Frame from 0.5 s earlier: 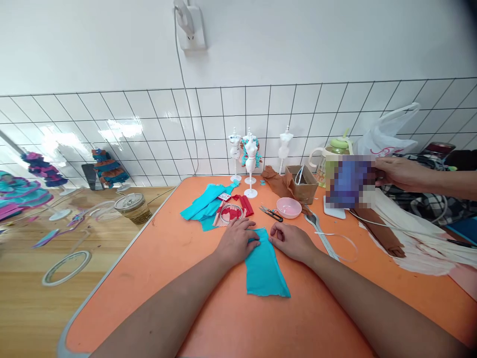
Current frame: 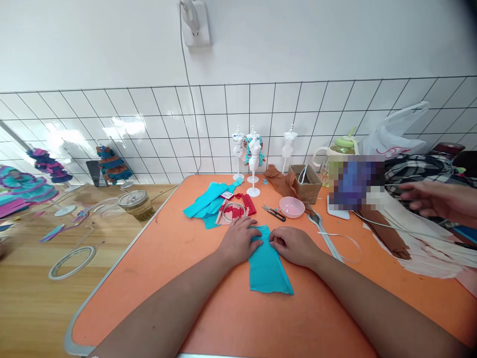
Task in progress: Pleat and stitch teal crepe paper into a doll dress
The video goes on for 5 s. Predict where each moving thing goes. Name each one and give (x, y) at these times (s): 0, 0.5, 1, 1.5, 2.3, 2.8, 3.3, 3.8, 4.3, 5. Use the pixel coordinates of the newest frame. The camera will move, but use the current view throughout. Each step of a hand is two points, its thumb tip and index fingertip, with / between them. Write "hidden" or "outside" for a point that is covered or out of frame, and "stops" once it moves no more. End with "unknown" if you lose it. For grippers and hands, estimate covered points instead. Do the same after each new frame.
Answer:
right hand: (274, 244)/(273, 245) (282, 229)/(280, 226) (278, 233)/(276, 230) (283, 232)/(283, 234) (369, 195)/(357, 192) (360, 200)/(351, 196) unknown

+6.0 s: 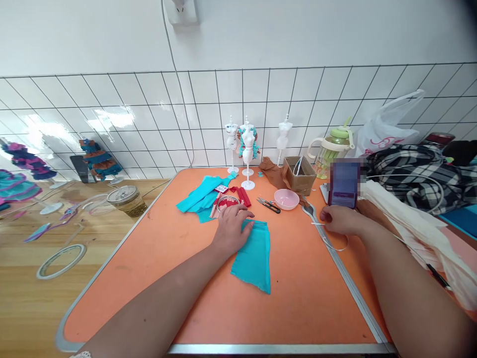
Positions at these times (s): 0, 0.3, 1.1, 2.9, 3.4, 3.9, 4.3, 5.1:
teal crepe paper skirt piece: (254, 259) (254, 261) (255, 261) (255, 261) (261, 248) (262, 250) (261, 249) (272, 236)
thin white tape strip: (339, 239) (324, 233) (288, 228) (288, 247) (284, 239) (286, 252) (288, 264) (305, 242)
left hand: (251, 221)/(253, 217) (260, 227)/(262, 226) (266, 229)/(273, 233) (264, 240)/(267, 244) (262, 237)/(265, 240) (258, 228)/(260, 230) (261, 228)/(261, 231) (256, 224)/(257, 213)
right hand: (327, 225)/(325, 223) (317, 219)/(316, 221) (280, 230)/(280, 232) unknown

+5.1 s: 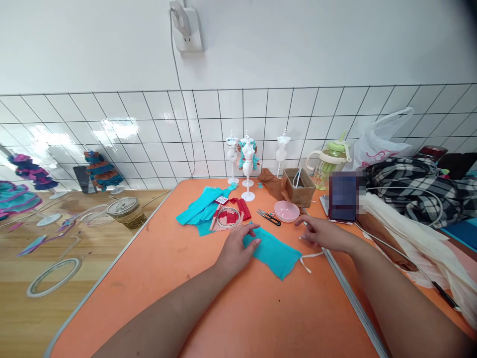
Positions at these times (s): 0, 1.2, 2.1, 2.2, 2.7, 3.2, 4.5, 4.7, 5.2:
teal crepe paper skirt piece: (274, 252) (260, 279) stops
thin white tape strip: (307, 258) (340, 262) (346, 245) stops
left hand: (257, 238)/(258, 226) (258, 250)/(262, 224) (258, 246)/(263, 230) (260, 246)/(265, 233) (252, 231)/(258, 221) (244, 223)/(261, 224) (269, 256)/(271, 253) (267, 254)/(270, 255) (262, 243)/(268, 242)
right hand: (299, 233)/(295, 231) (319, 234)/(327, 234) (352, 233)/(346, 230) (351, 235)/(345, 229) (337, 220)/(335, 223) unknown

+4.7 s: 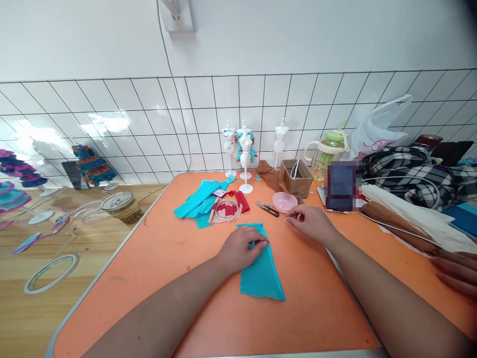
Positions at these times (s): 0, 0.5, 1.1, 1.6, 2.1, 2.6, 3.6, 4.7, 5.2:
left hand: (266, 243)/(269, 244) (261, 232)/(267, 232) (255, 231)/(259, 233) (257, 232)/(260, 234) (260, 232)/(262, 236) (258, 233)/(260, 238) (259, 232)/(261, 239) (262, 238)/(264, 241) (261, 237)/(266, 241)
right hand: (289, 219)/(288, 220) (268, 230)/(265, 231) (265, 235)/(254, 230) (318, 207)/(321, 208) (267, 231)/(262, 230) (264, 234)/(258, 234) (265, 233)/(259, 234) (267, 232)/(266, 234) (300, 180)/(298, 186)

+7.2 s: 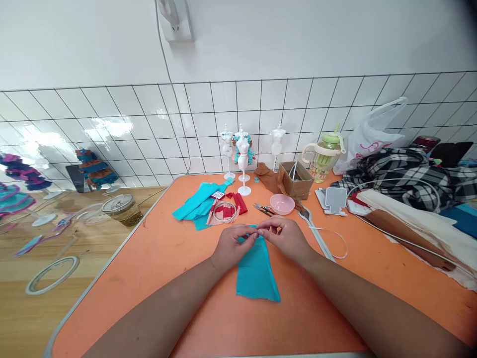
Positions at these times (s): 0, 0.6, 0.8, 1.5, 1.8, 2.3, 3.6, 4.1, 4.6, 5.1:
teal crepe paper skirt piece: (256, 267) (256, 267) (256, 267) (257, 266) (256, 264) (257, 271) (246, 279) stops
left hand: (257, 234)/(260, 236) (254, 231)/(258, 231) (255, 235)/(263, 230) (255, 233)/(256, 230) (253, 233)/(251, 229) (251, 234)/(249, 233) (251, 239)/(252, 236) (253, 239)/(253, 235) (254, 240)/(254, 228) (255, 242)/(254, 227)
right hand: (260, 230)/(257, 230) (259, 230)/(256, 229) (262, 228)/(258, 228) (269, 226)/(259, 217) (267, 230)/(258, 209) (266, 233)/(259, 208) (268, 241)/(259, 243) (267, 244)/(260, 247) (269, 247)/(260, 248) (273, 248)/(260, 245)

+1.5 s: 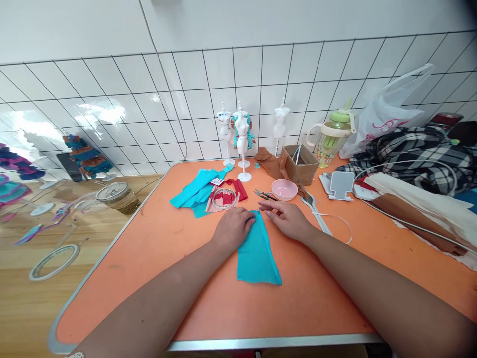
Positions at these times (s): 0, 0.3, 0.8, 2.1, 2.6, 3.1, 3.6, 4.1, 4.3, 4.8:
teal crepe paper skirt piece: (257, 253) (256, 251) (257, 258) (246, 265) stops
left hand: (255, 220)/(256, 217) (253, 220)/(251, 216) (250, 221)/(248, 220) (251, 226)/(252, 222) (252, 226)/(253, 222) (254, 227)/(254, 215) (255, 229)/(254, 214) (258, 234)/(261, 232) stops
right hand: (269, 212)/(259, 204) (267, 217)/(258, 195) (266, 220)/(259, 194) (269, 228)/(259, 230) (267, 231)/(261, 234) (270, 234)/(260, 235) (273, 234)/(261, 232) (274, 234)/(261, 232) (275, 233)/(261, 232) (275, 236)/(262, 226)

